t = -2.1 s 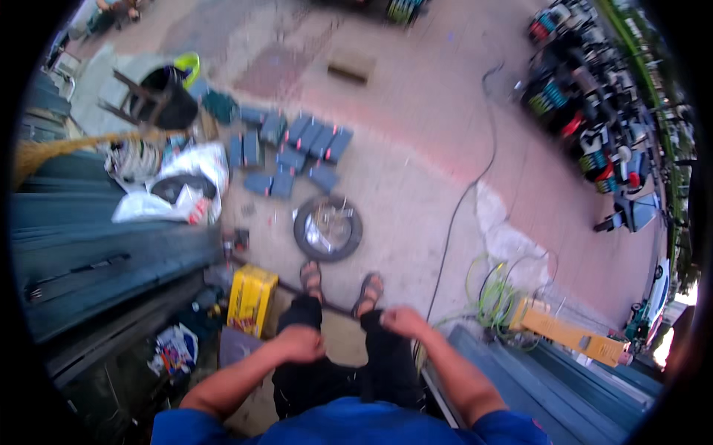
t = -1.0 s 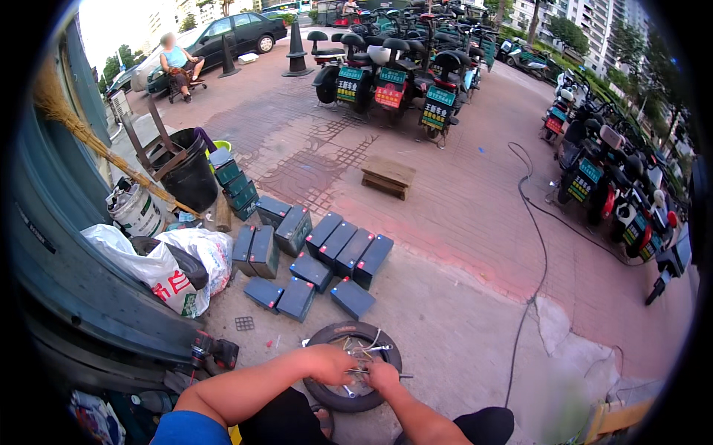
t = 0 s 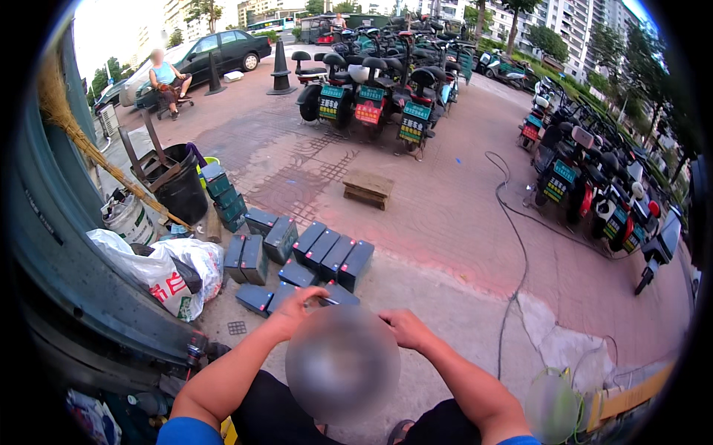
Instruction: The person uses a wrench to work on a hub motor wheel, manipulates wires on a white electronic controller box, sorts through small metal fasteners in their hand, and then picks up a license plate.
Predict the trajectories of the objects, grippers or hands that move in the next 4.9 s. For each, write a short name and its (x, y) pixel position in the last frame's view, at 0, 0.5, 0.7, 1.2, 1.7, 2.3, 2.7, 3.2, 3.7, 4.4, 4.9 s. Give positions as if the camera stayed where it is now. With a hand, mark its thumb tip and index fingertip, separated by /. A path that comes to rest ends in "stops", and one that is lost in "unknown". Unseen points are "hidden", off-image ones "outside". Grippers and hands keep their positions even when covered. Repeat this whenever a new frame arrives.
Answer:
T-handle socket wrench: (303, 314) (263, 295) (257, 329) (264, 353) (269, 349) stops
black rubber tire: (341, 365) (341, 365) (341, 365) (338, 366) (340, 368) (340, 362) (339, 361) (448, 353) (440, 360) stops
silver combination wrench: (365, 350) (365, 350) (365, 350) (365, 350) (365, 350) (365, 350) (365, 350) (365, 350) (366, 364) (372, 391) (322, 380)
left hand: (329, 307)/(324, 293) (222, 297)/(238, 307) (224, 341)/(239, 344) (233, 372)/(245, 376) (260, 370)/(243, 367) (293, 379)/(297, 371) (292, 372)/(295, 364) (319, 386)/(320, 371) (310, 377)/(310, 372) (326, 380)/(327, 382) (334, 377)/(340, 376)
right hand: (373, 323)/(373, 322) (467, 209)/(472, 194) (372, 332)/(374, 330) (338, 394)/(336, 388) (341, 410)/(339, 402) (344, 411)/(343, 409) (345, 409)/(343, 405) (410, 375)/(418, 370) (376, 380)/(379, 375) (368, 401)/(363, 407) (355, 384)/(354, 381)

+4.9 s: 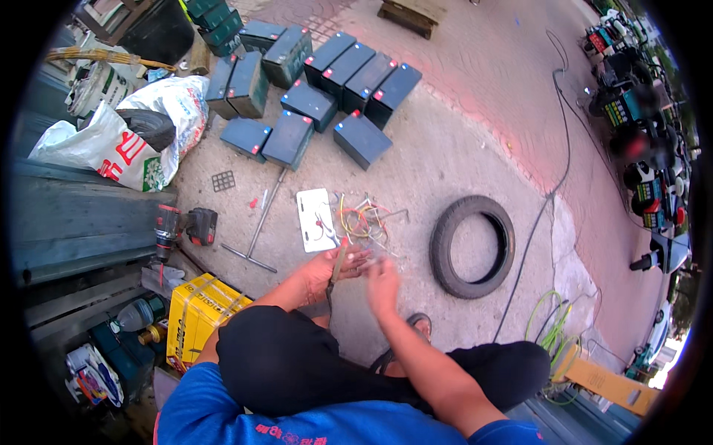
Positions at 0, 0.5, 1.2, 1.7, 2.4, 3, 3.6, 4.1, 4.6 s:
red-handled pliers: (332, 265) (289, 237) (266, 233) (251, 230) stops
silver combination wrench: (338, 267) (295, 253) (266, 237) (250, 227) stops
silver ratchet wrench: (342, 248) (338, 243) (283, 224) (260, 206) (270, 198) hidden hidden hidden hidden
white license plate: (316, 219) (316, 219) (316, 219) (316, 219) (322, 225) (298, 225) (283, 223) stops
bundle of colored wires: (363, 220) (363, 220) (363, 220) (363, 220) (356, 220) (351, 223) (350, 221) (351, 229) (345, 236)
left hand: (352, 255)/(358, 250) (302, 246)/(302, 244) (284, 240)/(282, 238) (283, 227)/(276, 208) (315, 213)/(302, 197) (291, 211)/(283, 193) (334, 240)/(336, 222) (341, 241)/(340, 222) (355, 249)/(352, 232)
right hand: (375, 265)/(375, 259) (351, 262)/(353, 255) (334, 261)/(336, 252) (356, 233)/(385, 201) (356, 244)/(377, 212) (358, 244)/(379, 213) (357, 241)/(368, 216) (356, 245)/(369, 218) (337, 258)/(353, 235)

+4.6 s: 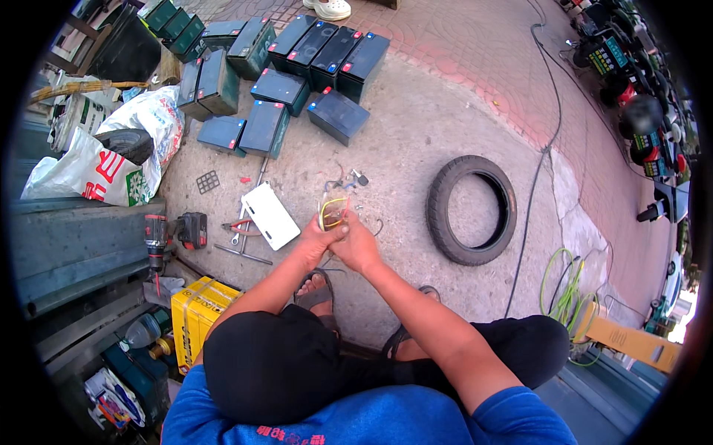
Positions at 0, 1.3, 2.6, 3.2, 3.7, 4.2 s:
bundle of colored wires: (332, 216) (303, 230) (308, 250) (321, 252) (324, 251) (312, 247)
left hand: (345, 228)/(341, 212) (297, 226)/(297, 215) (309, 251)/(310, 249) (321, 256)/(323, 257) (326, 253)/(328, 253) (325, 248)/(325, 237)
right hand: (327, 240)/(341, 214) (355, 244)/(359, 240) (344, 233)/(346, 232) (347, 249)/(350, 250) (331, 245)/(340, 243) (327, 233)/(332, 234)

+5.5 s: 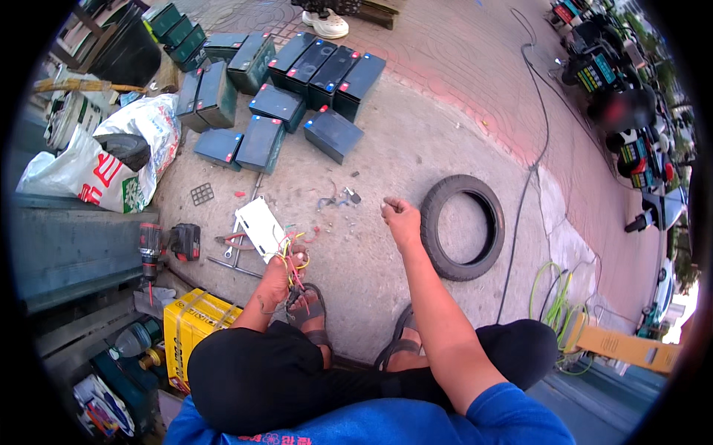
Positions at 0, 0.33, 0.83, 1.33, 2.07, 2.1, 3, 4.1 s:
short blue wire: (328, 201) (328, 201) (325, 204) (326, 200) (303, 235) (302, 236) (309, 237) (310, 257)
left hand: (302, 255)/(302, 251) (314, 267)/(313, 258) (309, 277)/(308, 270) (305, 265)/(303, 256) (302, 253)/(297, 250) (301, 253)/(296, 251) (301, 262)/(305, 242) (306, 275)/(307, 266)
right hand: (383, 205)/(383, 201) (350, 219)/(348, 210) (337, 205)/(335, 200) (329, 215)/(332, 213) (338, 237)/(339, 230) (339, 236)/(341, 228) (313, 250)/(313, 255) (344, 204)/(349, 199)

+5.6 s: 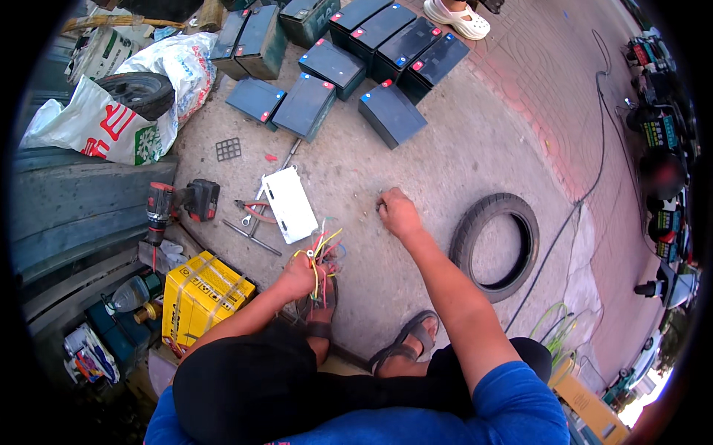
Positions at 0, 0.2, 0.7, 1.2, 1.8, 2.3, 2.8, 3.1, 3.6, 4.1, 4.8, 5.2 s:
black-headed key: (406, 219) (406, 219) (406, 219) (388, 212) (429, 190) stops
small metal fasteners: (395, 225) (395, 225) (395, 225) (395, 225) (395, 225) (397, 219) (387, 211) (389, 212) (386, 217) (384, 217) (385, 212) (363, 196)
right hand: (385, 206)/(383, 203) (388, 209)/(386, 204) (391, 205)/(393, 199) (386, 209)/(386, 201) (386, 193)/(388, 188) (390, 217)/(397, 208) (385, 209)/(383, 199) (388, 213)/(386, 201) (398, 214)/(398, 204) (373, 251)/(374, 241) (389, 211)/(392, 201) (362, 202)/(365, 194)

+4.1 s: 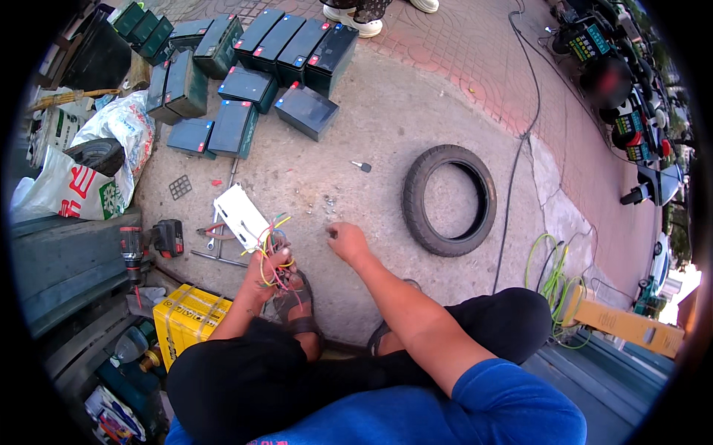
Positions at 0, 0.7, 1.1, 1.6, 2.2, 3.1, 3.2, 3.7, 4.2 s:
bundle of colored wires: (273, 253) (265, 250) (265, 252) (268, 255) (268, 252) (268, 244) (267, 242) (264, 234) (261, 235)
small metal fasteners: (330, 205) (329, 200) (303, 192) (316, 206) (325, 205) (339, 203) (341, 201) (337, 200) (328, 205)
left hand: (286, 250)/(287, 246) (290, 253)/(283, 247) (289, 255)/(282, 249) (293, 258)/(286, 252) (286, 255)/(279, 246) (268, 247)/(264, 241) (265, 243)/(262, 237) (264, 250)/(262, 229) (255, 250)/(258, 225)
right hand: (330, 239)/(328, 230) (332, 198)/(333, 189) (304, 197)/(305, 189) (320, 203)/(323, 201) (311, 215)/(310, 212) (348, 216)/(355, 193) (349, 216)/(355, 194) (340, 209)/(339, 190) (328, 217)/(328, 202)

